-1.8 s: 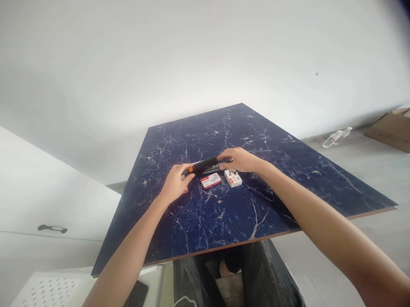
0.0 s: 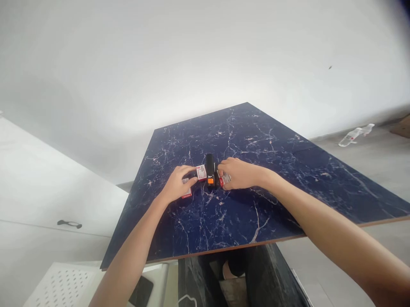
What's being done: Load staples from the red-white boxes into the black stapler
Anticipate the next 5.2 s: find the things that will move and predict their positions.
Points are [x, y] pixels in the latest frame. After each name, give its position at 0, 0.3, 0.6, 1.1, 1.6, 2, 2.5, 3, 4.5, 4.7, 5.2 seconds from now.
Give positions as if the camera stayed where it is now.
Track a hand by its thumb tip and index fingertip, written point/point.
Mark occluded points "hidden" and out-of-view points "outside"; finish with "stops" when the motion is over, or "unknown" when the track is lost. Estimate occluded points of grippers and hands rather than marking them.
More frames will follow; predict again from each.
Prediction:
red-white staple box: [224, 178] [223, 172] [215, 152] [200, 185] [199, 189] [199, 189] [199, 189] [204, 186] [269, 148] stops
red-white staple box: [201, 172] [203, 165] [201, 165] [201, 165] [201, 165] [198, 167] [194, 177] [201, 176] [267, 139] stops
red-white staple box: [186, 191] [186, 191] [187, 188] [182, 181] [201, 183] [195, 183] [197, 183] [203, 184] [268, 144] stops
small white printed box: [235, 180] [235, 180] [235, 180] [235, 180] [235, 180] [235, 180] [235, 180] [206, 137] [257, 134] stops
left hand: [197, 178]/[199, 170] [196, 173]/[197, 166] [197, 183]/[200, 171] [184, 191]/[188, 170] [202, 193]/[203, 176] [201, 196]/[196, 170] [201, 189]/[185, 158] [208, 193]/[193, 160] [246, 146]/[237, 134] [212, 152]/[209, 143] [213, 163]/[214, 160]
right hand: [224, 186]/[222, 179] [221, 181]/[220, 172] [211, 164]/[213, 152] [198, 194]/[197, 185] [219, 154]/[220, 154] [201, 173]/[201, 165] [195, 173]/[195, 167] [202, 148]/[207, 141] [297, 127]/[295, 128] [296, 128]/[293, 126] [214, 156]/[206, 157]

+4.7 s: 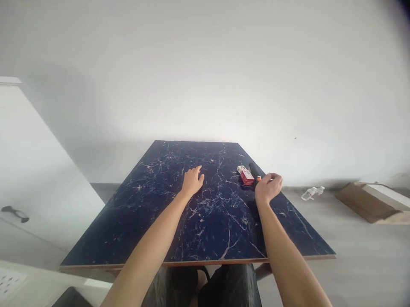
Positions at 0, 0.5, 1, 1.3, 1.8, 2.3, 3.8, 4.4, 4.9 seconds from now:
black stapler with orange button: [256, 173] [256, 173] [256, 173] [256, 173] [256, 173] [256, 173] [253, 169] [207, 173] [156, 172]
red-white staple box: [247, 182] [247, 182] [247, 182] [247, 182] [247, 182] [247, 182] [247, 180] [198, 183] [147, 180]
red-white staple box: [247, 175] [247, 175] [247, 175] [247, 175] [247, 175] [247, 175] [247, 174] [199, 175] [149, 173]
red-white staple box: [247, 180] [247, 180] [247, 180] [247, 180] [247, 180] [247, 180] [247, 178] [199, 180] [148, 178]
small white printed box: [242, 170] [242, 170] [242, 170] [242, 170] [242, 170] [242, 170] [241, 168] [201, 168] [153, 167]
left hand: [205, 174]/[203, 166] [203, 183]/[204, 181] [204, 184]/[205, 182] [204, 183]/[205, 181] [204, 184]/[206, 181] [206, 190]/[208, 186] [160, 172]/[154, 162] [166, 177]/[164, 170] [144, 175]/[145, 174]
right hand: [268, 172]/[266, 170] [205, 178]/[198, 177] [205, 178]/[198, 177] [205, 178]/[199, 177] [206, 179]/[200, 177] [207, 184]/[202, 182] [255, 170]/[255, 170] [208, 171]/[208, 171] [160, 168]/[161, 171]

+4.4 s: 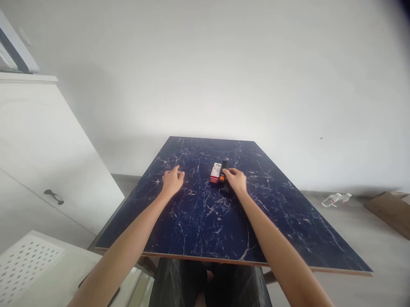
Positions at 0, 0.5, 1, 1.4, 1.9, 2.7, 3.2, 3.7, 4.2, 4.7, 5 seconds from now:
black stapler with orange button: [224, 171] [173, 167] [174, 166] [176, 167] [176, 169] [177, 171] stops
red-white staple box: [214, 181] [164, 174] hidden hidden hidden [165, 170] stops
red-white staple box: [215, 173] [165, 168] [165, 167] [165, 167] [165, 166] [155, 169] hidden hidden hidden hidden hidden
red-white staple box: [215, 178] [165, 172] hidden hidden hidden [166, 169] [162, 163] [160, 163] [165, 168] [165, 165] [165, 163]
small white printed box: [217, 166] [169, 162] stops
left hand: [182, 172]/[180, 166] [161, 169]/[162, 168] [171, 171]/[168, 167] [173, 173]/[173, 168] [172, 174]/[172, 168] [154, 170]/[155, 167] [162, 166]/[162, 163] [158, 165]/[158, 163] [159, 167]/[160, 163] [164, 173]/[162, 171] [165, 174]/[165, 172]
right hand: [225, 169]/[224, 170] [177, 163]/[177, 166] [185, 169]/[182, 171] [187, 171]/[187, 165] [184, 171]/[182, 161] [184, 172]/[183, 167] [186, 171]/[182, 166] [186, 171]/[183, 168] [187, 172]/[185, 170] [191, 172]/[189, 172] [191, 172]/[188, 171]

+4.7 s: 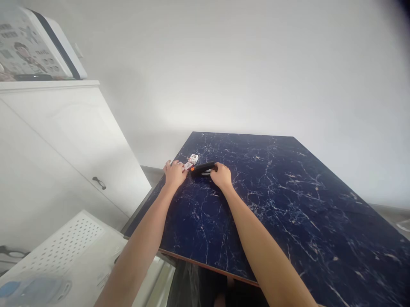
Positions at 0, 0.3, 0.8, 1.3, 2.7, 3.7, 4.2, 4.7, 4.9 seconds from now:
black stapler with orange button: [203, 169] [203, 170] [203, 169] [204, 170] [209, 178] stops
red-white staple box: [188, 161] [188, 160] [187, 156] [181, 171] [203, 168] [199, 167] [201, 169] stops
left hand: [187, 169]/[185, 167] [188, 171]/[187, 168] [188, 163]/[184, 154] [183, 170]/[182, 168] [200, 167]/[199, 163] stops
right hand: [215, 170]/[212, 170] [215, 170]/[212, 169] [215, 170]/[212, 169] [215, 170]/[212, 170] [210, 165]/[209, 160] [211, 172]/[211, 170] [220, 163]/[218, 165] unknown

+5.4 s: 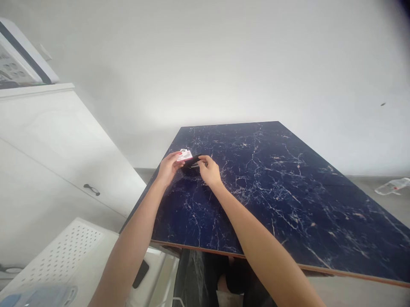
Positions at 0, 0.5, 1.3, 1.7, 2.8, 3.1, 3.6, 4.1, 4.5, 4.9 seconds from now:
red-white staple box: [184, 156] hidden hidden hidden [191, 159] [195, 160] stops
left hand: [178, 155]/[181, 154] [177, 164]/[181, 162] [184, 168]/[184, 164] [180, 167]/[183, 160] [189, 165]/[190, 157] [191, 164]/[192, 155] [188, 161]/[188, 158] [190, 163]/[190, 160] [185, 160]/[188, 157] [188, 163]/[188, 158]
right hand: [202, 162]/[198, 158] [214, 166]/[209, 159] [212, 165]/[212, 160] [211, 164]/[209, 160] [197, 159]/[197, 156] [200, 157]/[200, 156] [212, 151]/[210, 149] [205, 155]/[205, 154] [201, 158]/[203, 151] [203, 157]/[201, 157]

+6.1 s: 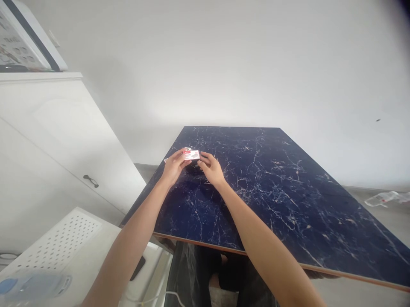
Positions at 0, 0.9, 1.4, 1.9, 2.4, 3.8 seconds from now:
black stapler with orange button: [195, 165] [198, 161] [198, 161] [198, 161] [197, 160] [203, 161]
red-white staple box: [192, 155] [166, 168] stops
left hand: [186, 154]/[186, 149] [187, 165]/[188, 159] [186, 165]/[188, 159] [187, 165]/[188, 158] [187, 166]/[188, 157] [195, 156]/[197, 155]
right hand: [200, 161]/[200, 152] [217, 164]/[212, 160] [216, 163]/[211, 159] [218, 165]/[215, 162] [207, 167]/[206, 163] [213, 162]/[211, 159]

